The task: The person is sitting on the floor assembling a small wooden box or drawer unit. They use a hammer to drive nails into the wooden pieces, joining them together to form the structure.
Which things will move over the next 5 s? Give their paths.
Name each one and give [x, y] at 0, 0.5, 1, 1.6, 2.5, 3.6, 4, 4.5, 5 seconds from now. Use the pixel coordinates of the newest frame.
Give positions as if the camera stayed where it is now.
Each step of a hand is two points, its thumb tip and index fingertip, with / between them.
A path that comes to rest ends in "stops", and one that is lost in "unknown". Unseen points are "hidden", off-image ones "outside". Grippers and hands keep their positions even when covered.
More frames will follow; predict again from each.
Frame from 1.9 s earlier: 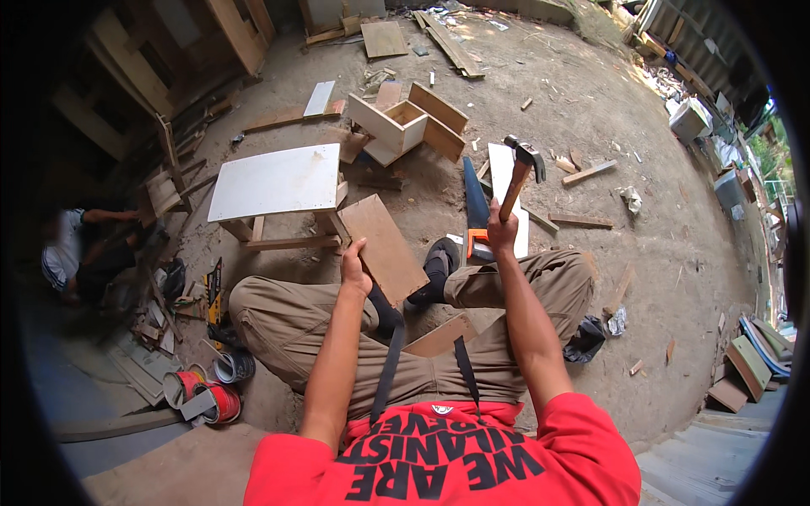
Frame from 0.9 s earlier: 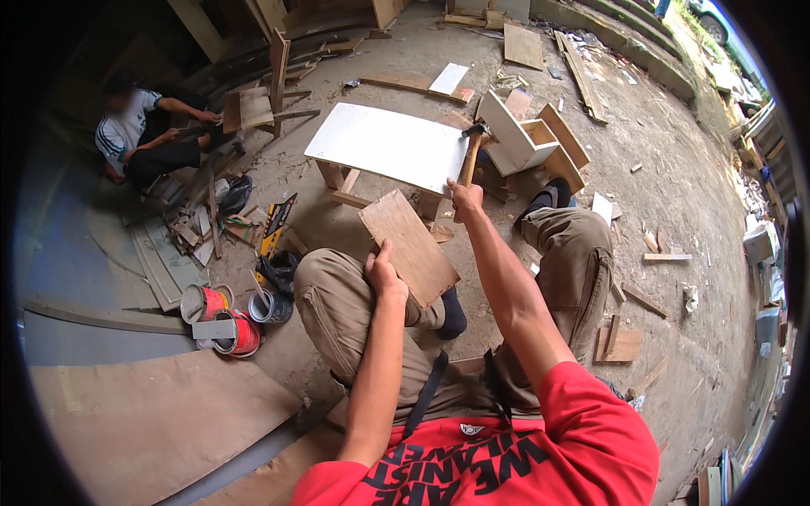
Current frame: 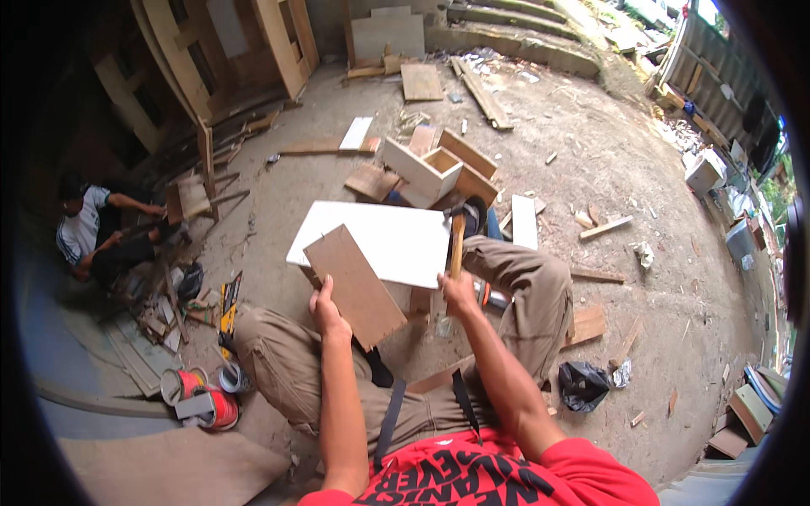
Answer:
brown plywood board: [354, 286] [412, 271] [412, 266] [422, 265] [421, 248] stops
claw hammer with wooden handle: [456, 249] [486, 259] [485, 281] [490, 299] [485, 254] [478, 269] [472, 274] [478, 271] [479, 269]
small white-topped wooden stool: [376, 243] [381, 259] stops
left hand: [329, 277]/[332, 273] [411, 247]/[410, 248] [444, 261]/[420, 236] [451, 250]/[433, 236] [460, 251]/[432, 216] stops
right hand: [439, 275]/[443, 284] [473, 277]/[475, 285] [479, 302]/[479, 311] [479, 324]/[486, 324] [482, 260]/[483, 269] [475, 279]/[478, 288] stops

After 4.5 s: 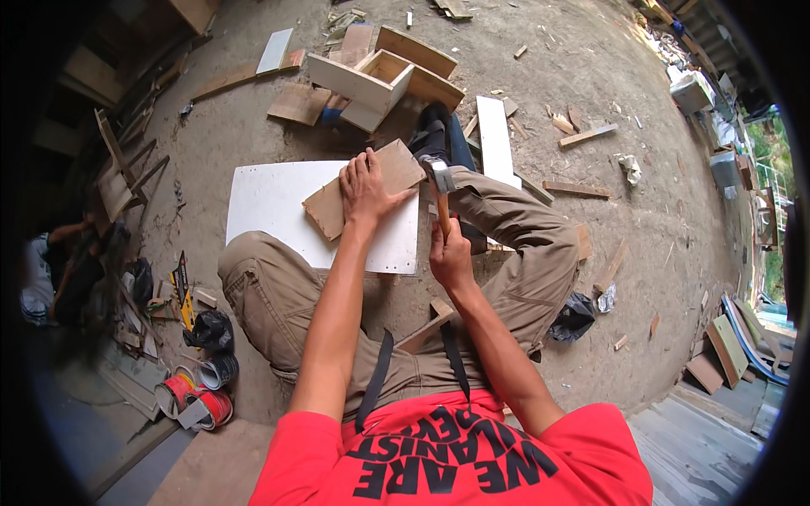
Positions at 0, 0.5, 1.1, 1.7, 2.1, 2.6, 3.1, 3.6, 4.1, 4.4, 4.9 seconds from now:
brown plywood board: [362, 190] [364, 189] [383, 138] [378, 164] [383, 162] [383, 155] [386, 163] [391, 169] [386, 168] [382, 169] [371, 176]
claw hammer with wooden handle: [443, 213] [444, 211] [457, 201] [430, 225] [435, 227] [440, 225] [436, 231] [440, 229] stops
left hand: [413, 192]/[368, 148] [413, 191]/[368, 146] [397, 163]/[360, 123] [382, 194]/[377, 148] [390, 191]/[382, 145] [388, 178]/[377, 140] [391, 186]/[381, 146] [400, 193]/[390, 152] [394, 189]/[386, 151] [392, 189]/[384, 155] [391, 189]/[366, 160]
right hand: [434, 225]/[439, 230] [436, 227]/[441, 231] [454, 213]/[454, 218] [420, 232]/[424, 230] [425, 230]/[431, 229] [432, 228]/[436, 228] [430, 231]/[432, 233] [433, 231]/[435, 232] stops

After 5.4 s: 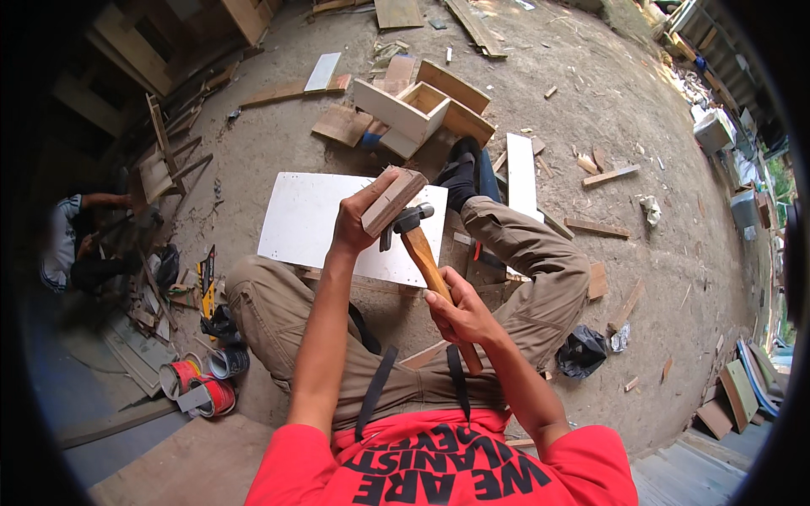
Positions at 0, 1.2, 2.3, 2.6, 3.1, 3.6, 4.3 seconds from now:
brown plywood board: [392, 202] [386, 218] [371, 228] [369, 223] [366, 225] [368, 231] [359, 215]
claw hammer with wooden handle: [433, 276] [458, 270] [445, 282] [459, 273] [447, 268] [428, 292] [458, 250]
left hand: [395, 203]/[395, 169] [393, 258]/[383, 194] [365, 179]/[386, 218] [366, 181]/[377, 221] [366, 186]/[382, 219] [377, 193]/[375, 231] [362, 208]/[376, 213]
right hand: [429, 295]/[430, 292] [454, 307]/[457, 288] [439, 307]/[447, 308] [457, 289]/[447, 293] [457, 280]/[451, 289] [437, 299]/[427, 310] [460, 259]/[446, 262]

